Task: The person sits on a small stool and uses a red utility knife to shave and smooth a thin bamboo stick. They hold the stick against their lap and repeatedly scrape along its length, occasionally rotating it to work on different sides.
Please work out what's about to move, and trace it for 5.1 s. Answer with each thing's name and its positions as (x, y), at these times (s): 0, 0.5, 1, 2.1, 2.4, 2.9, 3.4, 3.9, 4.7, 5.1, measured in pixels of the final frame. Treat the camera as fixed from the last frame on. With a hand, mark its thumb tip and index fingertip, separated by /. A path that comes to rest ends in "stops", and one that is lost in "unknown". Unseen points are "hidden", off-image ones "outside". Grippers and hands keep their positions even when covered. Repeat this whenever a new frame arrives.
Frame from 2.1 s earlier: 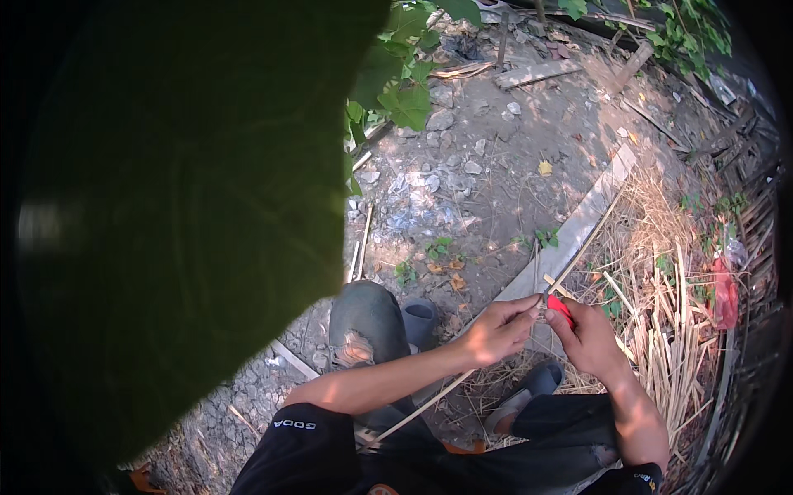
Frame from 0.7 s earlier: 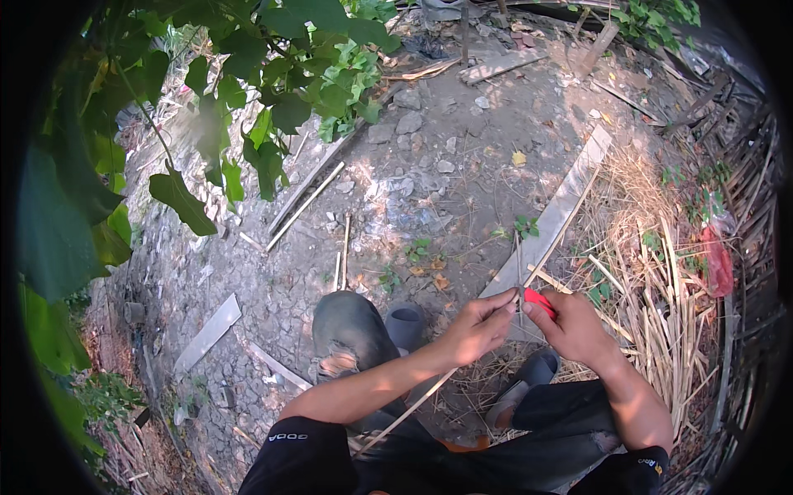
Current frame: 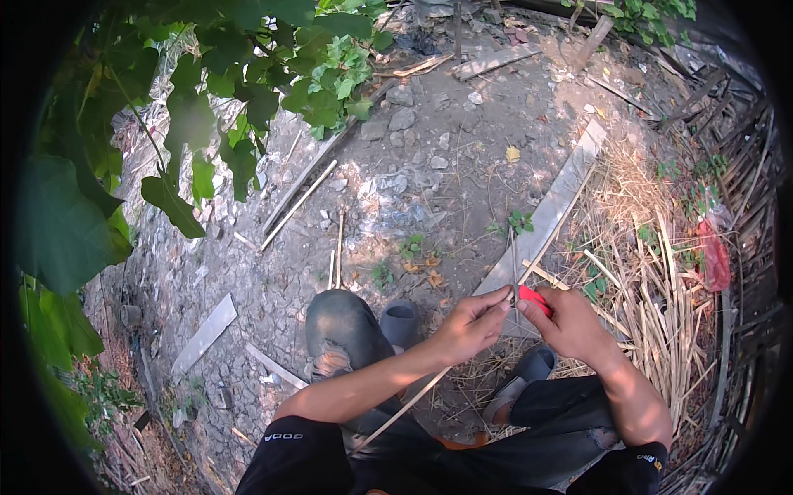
thin bamboo stick: (491, 322) (490, 322) (490, 322) (490, 322) (490, 322) (490, 321) (490, 321) (487, 322) (515, 344) (489, 303)
red utility knife: (534, 298) (533, 298) (534, 297) (533, 298) (533, 298) (532, 297) (533, 297) (530, 298) (674, 249) (626, 249)
left hand: (505, 304)/(519, 285) (504, 305)/(517, 287) (504, 305)/(516, 287) (507, 307)/(518, 288) (506, 306)/(518, 288) (506, 308)/(517, 287) (509, 307)/(519, 287) (504, 305)/(515, 286) (482, 364)/(504, 338) (474, 327)/(489, 299)
right hand: (523, 306)/(541, 316) (522, 306)/(540, 315) (522, 306)/(541, 317) (522, 306)/(541, 317) (521, 307)/(541, 317) (521, 307)/(543, 318) (522, 306)/(542, 317) (520, 304)/(540, 318) (666, 242)/(660, 269) (619, 252)/(618, 280)

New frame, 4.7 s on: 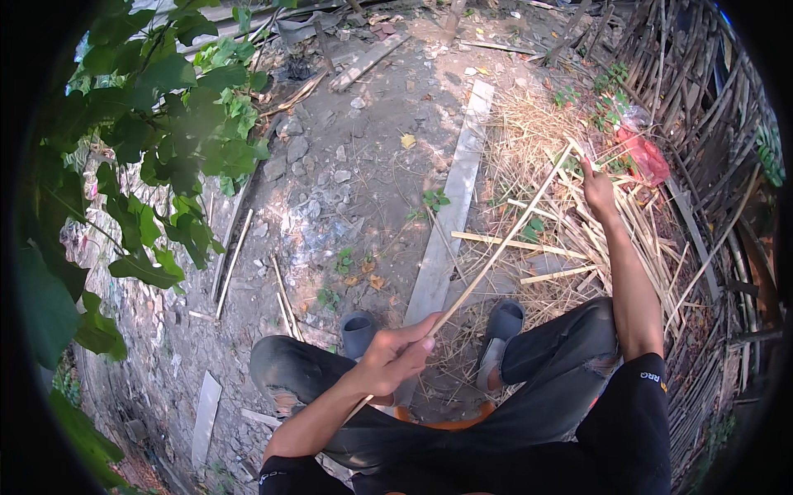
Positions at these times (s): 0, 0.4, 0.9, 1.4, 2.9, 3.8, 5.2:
thin bamboo stick: (452, 309) (412, 283) (401, 297) (415, 290) (438, 301) (398, 321) (397, 316)
red utility knife: (587, 162) (528, 182) (431, 276) (584, 149) (543, 146) (438, 256) hidden
left hand: (428, 340)/(440, 308) (407, 310)/(412, 279) (409, 300)/(405, 274) (407, 319)/(419, 296) (425, 320)/(455, 308) (411, 294)/(417, 271) (407, 311)/(406, 287)
right hand: (575, 159)/(582, 186) (521, 187)/(535, 212) (423, 284)/(453, 279) (579, 150)/(587, 179) (528, 149)/(515, 169) (433, 262)/(453, 255) (498, 248)/(525, 254)

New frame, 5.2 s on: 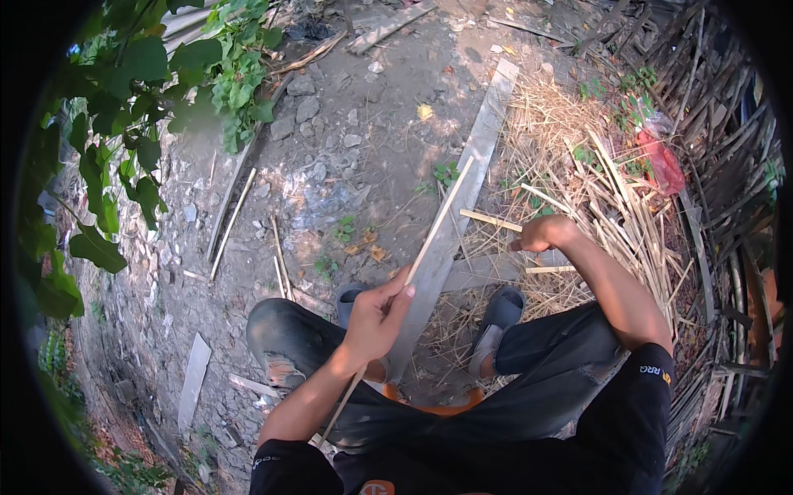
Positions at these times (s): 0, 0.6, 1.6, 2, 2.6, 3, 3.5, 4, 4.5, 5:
thin bamboo stick: (399, 296) (391, 295) (391, 291) (402, 291) (395, 310) (388, 286) (397, 297) (380, 296) (392, 296) (392, 300)
red utility knife: hidden (429, 256) (451, 208) (522, 172) (551, 141) (436, 251) (547, 142) (424, 249) (506, 172) (471, 174)
left hand: (410, 292)/(411, 266) (405, 283)/(402, 256) (407, 280)/(405, 266) (410, 291)/(415, 278) (399, 298)/(398, 284) (401, 277)/(412, 276) (397, 296)/(414, 303) (392, 273)/(411, 284) (395, 281)/(420, 286) (401, 279)/(419, 262)
right hand: (509, 234)/(536, 243) (422, 266)/(452, 266) (451, 205)/(477, 219) (512, 174)/(526, 204) (531, 145)/(543, 175) (430, 257)/(455, 257) (527, 141)/(537, 173) (416, 254)/(447, 252) (494, 179)/(511, 205) (467, 172)/(483, 193)

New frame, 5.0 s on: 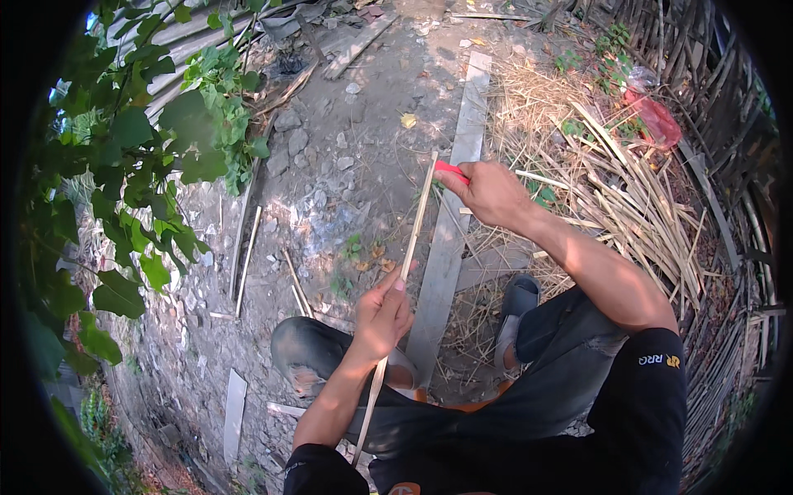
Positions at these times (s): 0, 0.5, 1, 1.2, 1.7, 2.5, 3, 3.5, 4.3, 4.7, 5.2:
thin bamboo stick: (395, 306) (396, 302) (415, 325) (399, 311) (405, 308) (449, 272) (417, 255) (404, 270) (411, 258) (410, 264) (404, 266)
red utility knife: (452, 172) (431, 253) (545, 113) (502, 164) (540, 127) (544, 118) (448, 249) (432, 235) (433, 251) (551, 126) (428, 260)
left hand: (400, 284)/(417, 265) (397, 287)/(409, 259) (415, 316)/(434, 289) (399, 295)/(417, 269) (399, 304)/(423, 276) (423, 313)/(443, 289) (408, 285)/(423, 268) (402, 291)/(413, 271) (403, 282)/(415, 261) (408, 297)/(409, 269) (408, 286)/(404, 256)
right hand: (447, 172)/(470, 188) (422, 260)/(454, 259) (529, 114)/(548, 150) (488, 172)/(512, 195) (529, 127)/(546, 160) (518, 116)/(527, 141) (438, 262)/(464, 256) (426, 242)/(457, 241) (426, 258)/(457, 260) (544, 127)/(562, 158) (420, 274)/(447, 265)

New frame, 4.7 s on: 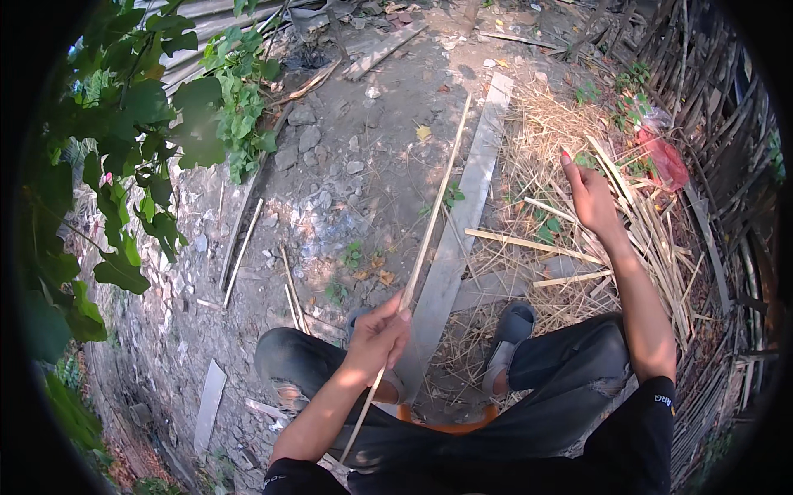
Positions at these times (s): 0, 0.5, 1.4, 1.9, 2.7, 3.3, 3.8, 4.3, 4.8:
thin bamboo stick: (413, 282) (408, 284) (480, 334) (415, 282) (418, 298) (437, 323) (483, 406) (455, 412) (444, 424)
red utility knife: (569, 160) (433, 280) (619, 128) (493, 208) (469, 212) (613, 170) (635, 304) (522, 397) (510, 394)
left hand: (408, 316)/(411, 287) (410, 305)/(408, 274) (437, 372)/(448, 336) (416, 308)/(414, 272) (422, 319)/(422, 287) (417, 367)/(427, 331) (443, 434)/(452, 391) (423, 440)/(424, 418) (414, 447)/(418, 426)
right hand: (563, 160)/(574, 192) (424, 294)/(451, 288) (610, 123)/(613, 150) (480, 215)/(507, 229) (462, 221)/(489, 229) (601, 162)/(606, 194) (598, 304)/(591, 314) (514, 402)/(518, 404) (502, 399)/(507, 401)

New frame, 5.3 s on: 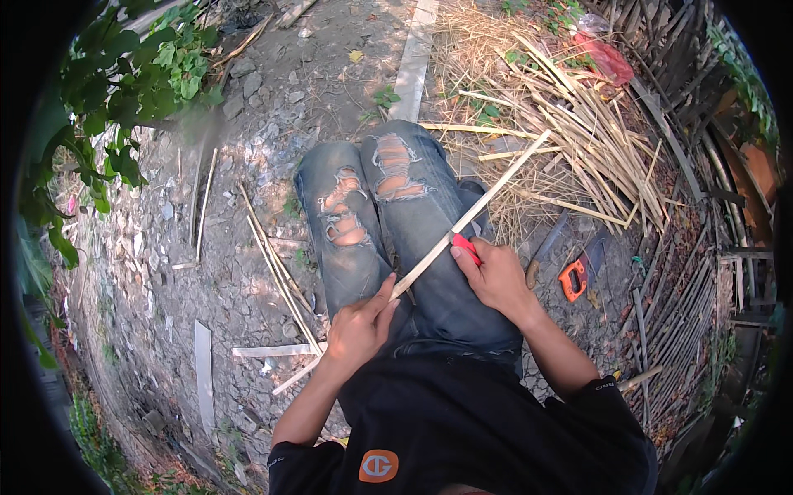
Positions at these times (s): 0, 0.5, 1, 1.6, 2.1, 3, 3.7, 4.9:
thin bamboo stick: (419, 269) (389, 303) (380, 317) (415, 272) (430, 256) (358, 340) (376, 289) (424, 252)
red utility knife: (466, 247) (460, 249) (496, 210) (490, 238) (456, 259) hidden (554, 181) (464, 248)
curled bamboo shaving: hidden hidden hidden hidden hidden (408, 323) (479, 184) hidden
left hand: (394, 304)/(391, 277) (359, 349)/(358, 326) (329, 380)/(330, 361) (393, 302)/(391, 303) (428, 268)/(415, 274) (315, 389)/(309, 391) (321, 347)/(314, 350) (421, 266)/(409, 274)
right hand: (455, 251)/(472, 260) (449, 252)/(467, 260) (489, 209)/(500, 225) (478, 239)/(495, 256) (446, 267)/(468, 273) (599, 170)/(589, 195) (521, 173)/(523, 174) (453, 252)/(472, 264)

